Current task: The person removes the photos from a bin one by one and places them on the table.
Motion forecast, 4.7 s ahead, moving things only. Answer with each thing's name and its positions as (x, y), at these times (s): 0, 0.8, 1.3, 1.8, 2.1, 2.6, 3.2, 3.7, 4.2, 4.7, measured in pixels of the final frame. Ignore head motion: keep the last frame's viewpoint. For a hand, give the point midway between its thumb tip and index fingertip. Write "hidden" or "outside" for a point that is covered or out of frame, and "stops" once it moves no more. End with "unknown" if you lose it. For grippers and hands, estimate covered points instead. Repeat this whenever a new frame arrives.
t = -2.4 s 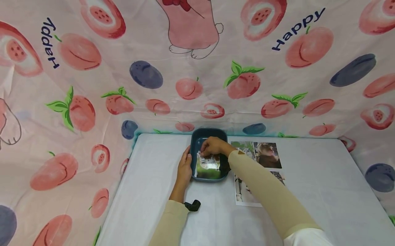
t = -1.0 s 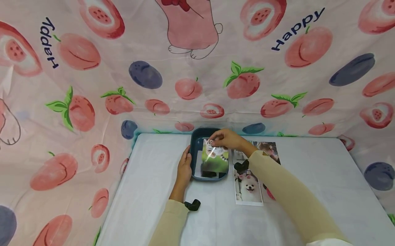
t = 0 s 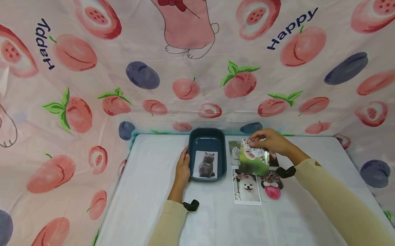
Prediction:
tiger cub photo with green background: (254, 157) (295, 177) (303, 185) (303, 186) (302, 186) (299, 187) stops
right hand: (250, 143) (285, 160) (292, 168) (291, 170) (290, 169) (276, 152) (222, 139) (201, 147) (201, 150) (203, 151)

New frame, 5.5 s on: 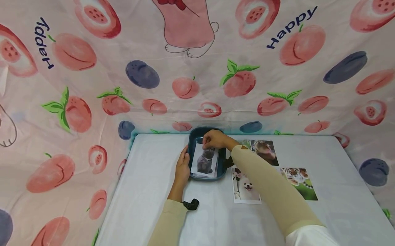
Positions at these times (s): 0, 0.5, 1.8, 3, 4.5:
dark gray cat photo: (205, 160) (211, 154) (288, 152) stops
right hand: (205, 147) (214, 140) (282, 139) (282, 138) (203, 149)

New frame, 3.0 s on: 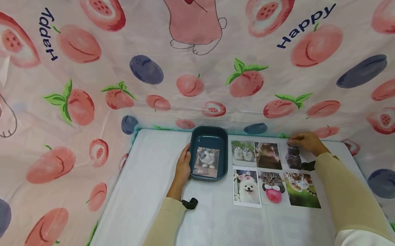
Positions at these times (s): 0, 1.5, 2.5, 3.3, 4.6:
gray and white kitten photo: (207, 162) (206, 163) (206, 160) (238, 159) (326, 169)
right hand: (288, 141) (205, 149) (206, 147) (236, 144) (320, 154)

